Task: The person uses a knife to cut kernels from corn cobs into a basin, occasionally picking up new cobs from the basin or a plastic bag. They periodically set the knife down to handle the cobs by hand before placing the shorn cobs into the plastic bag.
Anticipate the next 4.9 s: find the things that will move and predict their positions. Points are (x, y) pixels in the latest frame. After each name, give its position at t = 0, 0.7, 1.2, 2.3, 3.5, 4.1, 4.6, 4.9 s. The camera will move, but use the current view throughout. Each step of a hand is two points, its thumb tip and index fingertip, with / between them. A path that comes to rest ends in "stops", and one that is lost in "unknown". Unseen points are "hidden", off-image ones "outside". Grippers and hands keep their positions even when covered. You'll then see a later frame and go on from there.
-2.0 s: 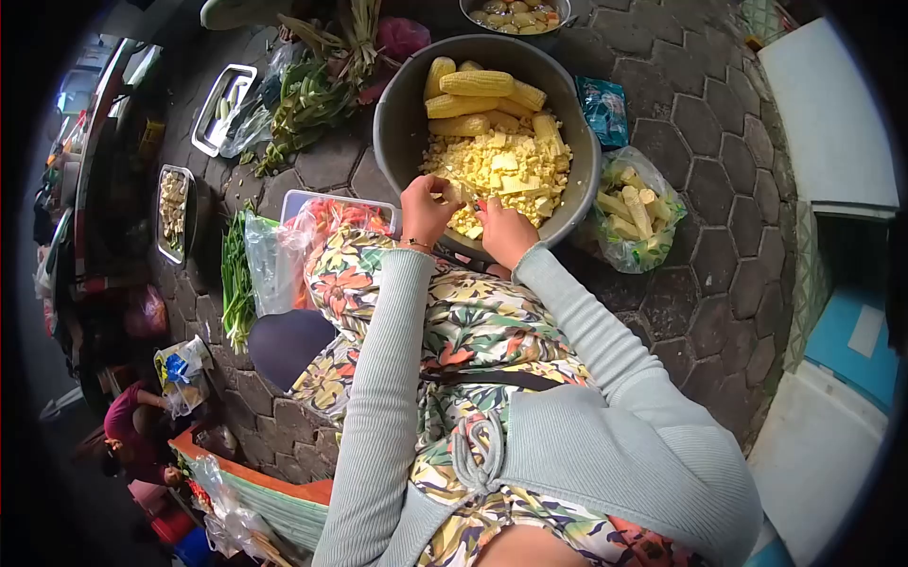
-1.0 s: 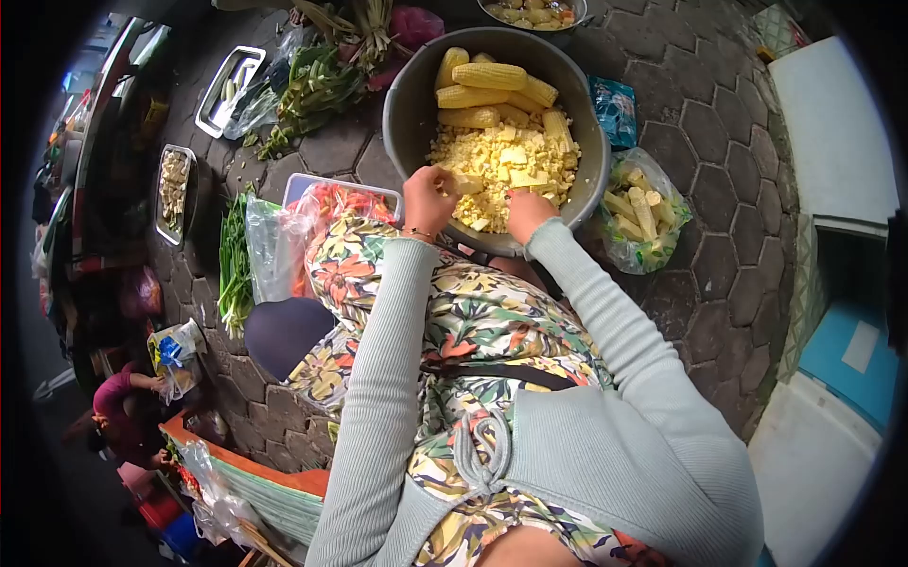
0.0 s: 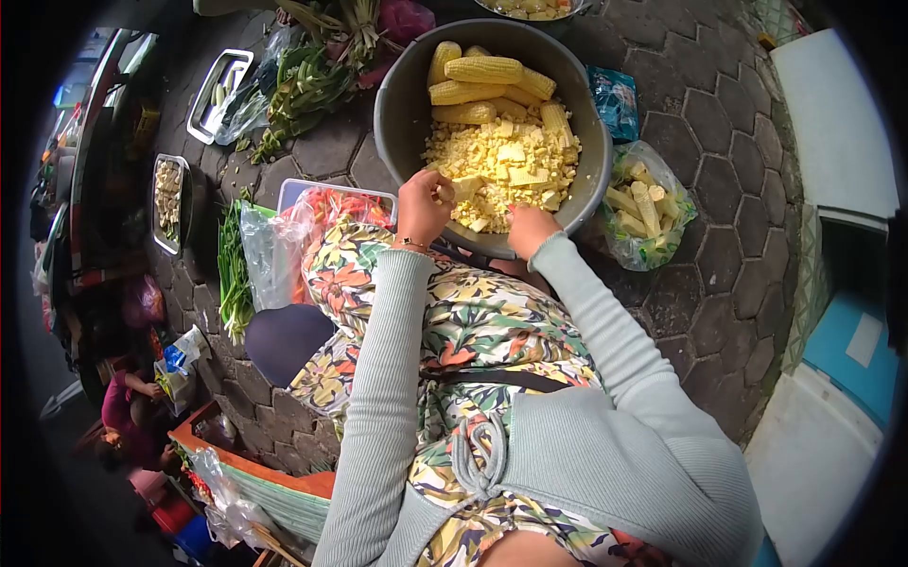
red-handled knife: (502, 206) (489, 195) (481, 206) (494, 200) (482, 209) (489, 199) (489, 204) (490, 195)
left hand: (453, 199)/(448, 187) (455, 197)/(453, 181) (456, 201)/(442, 186) (446, 208)/(441, 200) (457, 201)/(446, 185) (464, 202)/(459, 186) (450, 179)/(431, 190) (463, 186)/(456, 166)
right hand: (512, 219)/(517, 218) (502, 209)/(506, 208) (487, 220)/(500, 220) (506, 206)/(509, 206) (489, 225)/(501, 225) (499, 215)/(500, 215) (496, 217)/(507, 216) (502, 210)/(506, 209)

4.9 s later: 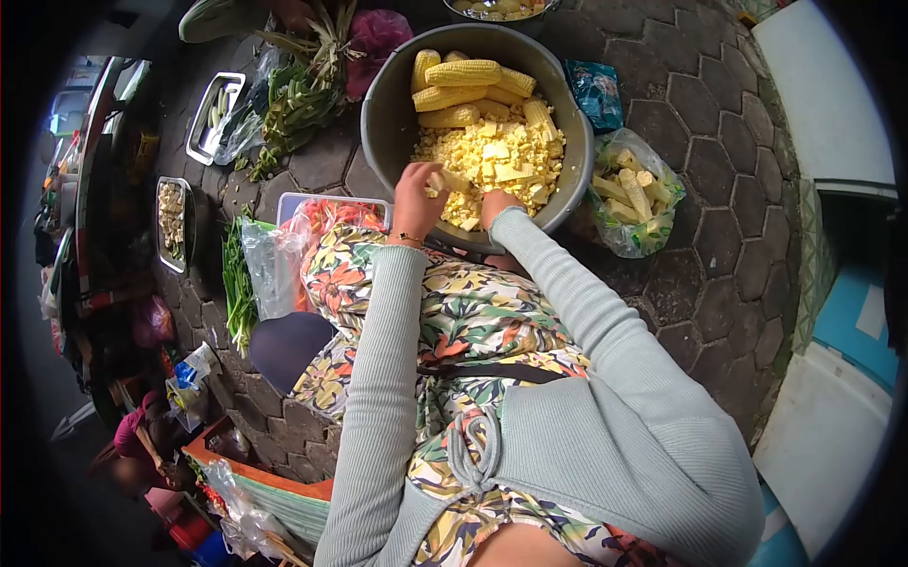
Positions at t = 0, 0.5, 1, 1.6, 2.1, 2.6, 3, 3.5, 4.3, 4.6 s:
red-handled knife: (478, 194) (479, 199) (478, 195) (471, 194) (478, 197) (476, 206) (486, 204) (496, 188) (605, 195) (686, 215)
pale shorn corn cob: (450, 180) (446, 186) (444, 183) (447, 186) (444, 185) (444, 191) (445, 189) (463, 174) (510, 146) (632, 168)
left hand: (448, 186)/(440, 167) (440, 183)/(418, 186) (438, 188)/(423, 180) (447, 198)/(433, 182) (440, 183)/(418, 190) (434, 180)/(413, 201) (437, 188)/(417, 192) (431, 185)/(426, 174) (471, 148)/(465, 138) (627, 158)/(617, 143)
right hand: (491, 207)/(496, 207) (487, 212)/(493, 213) (485, 208)/(489, 209) (478, 202)/(485, 204) (488, 213)/(491, 213) (480, 218)/(488, 217) (496, 213)/(496, 213) (505, 183)/(495, 206) (608, 198)/(594, 208) (686, 219)/(670, 221)

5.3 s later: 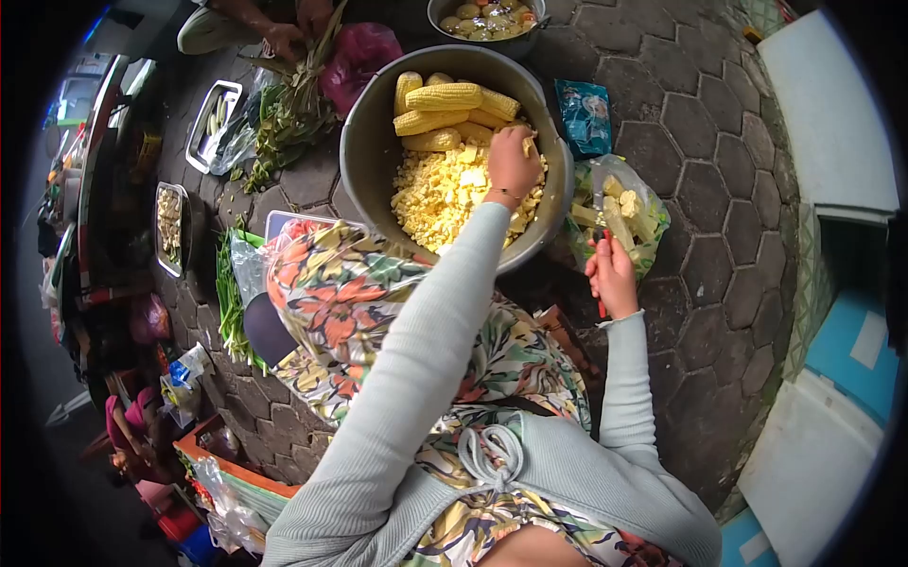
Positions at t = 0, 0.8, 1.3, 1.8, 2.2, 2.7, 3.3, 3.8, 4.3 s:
red-handled knife: (600, 238) (601, 238) (588, 229) (546, 214) (482, 223) (456, 216) (451, 232) (456, 222) (451, 220)
yellow corn cob: (526, 147) (524, 141) (522, 136) (462, 132) (437, 187) (440, 192) (436, 199) (434, 206) (426, 206)
left hand: (530, 145)/(530, 133) (529, 134)/(507, 133) (531, 139)/(510, 126) (458, 148)/(442, 119) (437, 212)/(417, 188) (437, 214)/(419, 194) (431, 218)/(414, 199) (432, 224)/(417, 202) (421, 222)/(407, 203)
right hand: (603, 239)/(589, 244) (604, 248)/(592, 253) (589, 237)/(578, 242) (549, 238)/(544, 244) (488, 242)/(493, 247) (455, 229)/(470, 228) (450, 241)/(460, 240) (459, 235)/(463, 234) (457, 238)/(462, 232)

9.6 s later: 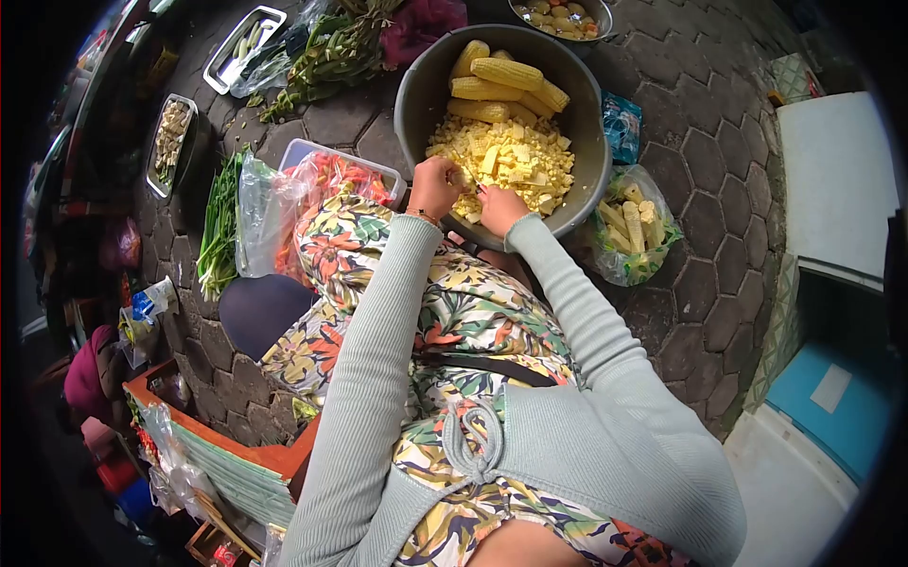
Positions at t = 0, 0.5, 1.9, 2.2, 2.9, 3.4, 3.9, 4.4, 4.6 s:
red-handled knife: (477, 186) (482, 199) (489, 194) (490, 193) (470, 188) (484, 203) (503, 211) (482, 193) (482, 198)
right hand: (480, 195)/(488, 199) (483, 212)/(490, 213) (492, 204)/(502, 208) (493, 206)/(502, 206) (474, 202)/(477, 203) (486, 218)/(487, 212) (503, 229)/(509, 231) (483, 205)/(495, 207) (485, 209)/(495, 210)

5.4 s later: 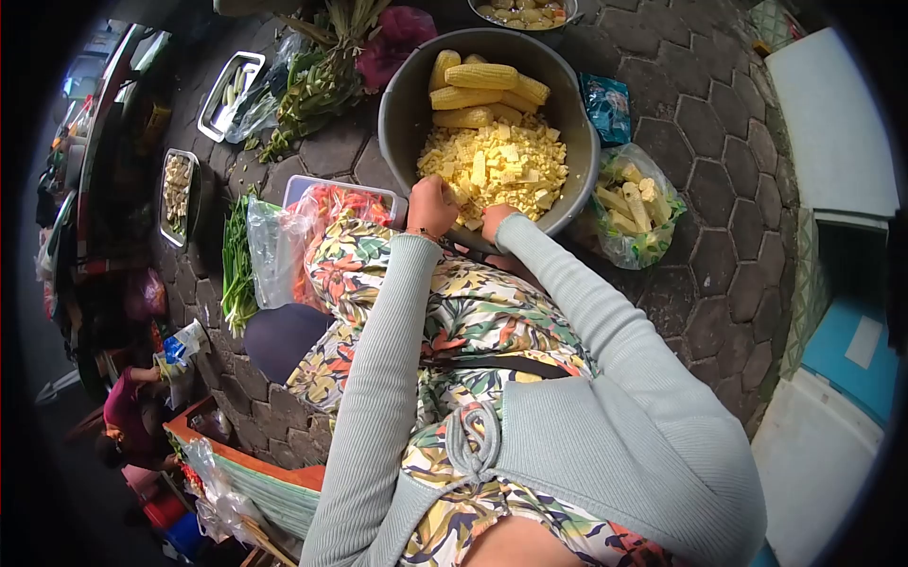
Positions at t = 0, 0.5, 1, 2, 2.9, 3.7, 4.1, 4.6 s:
red-handled knife: (480, 213) (496, 210) (483, 200) (480, 211) hidden hidden (491, 194) (472, 211)
right hand: (485, 225)/(487, 220) (502, 223)/(511, 228) (486, 209)/(499, 213) (488, 229)/(489, 225) (473, 213)/(479, 207) (488, 223)/(493, 218) (501, 209)/(507, 208) (476, 229)/(479, 225)

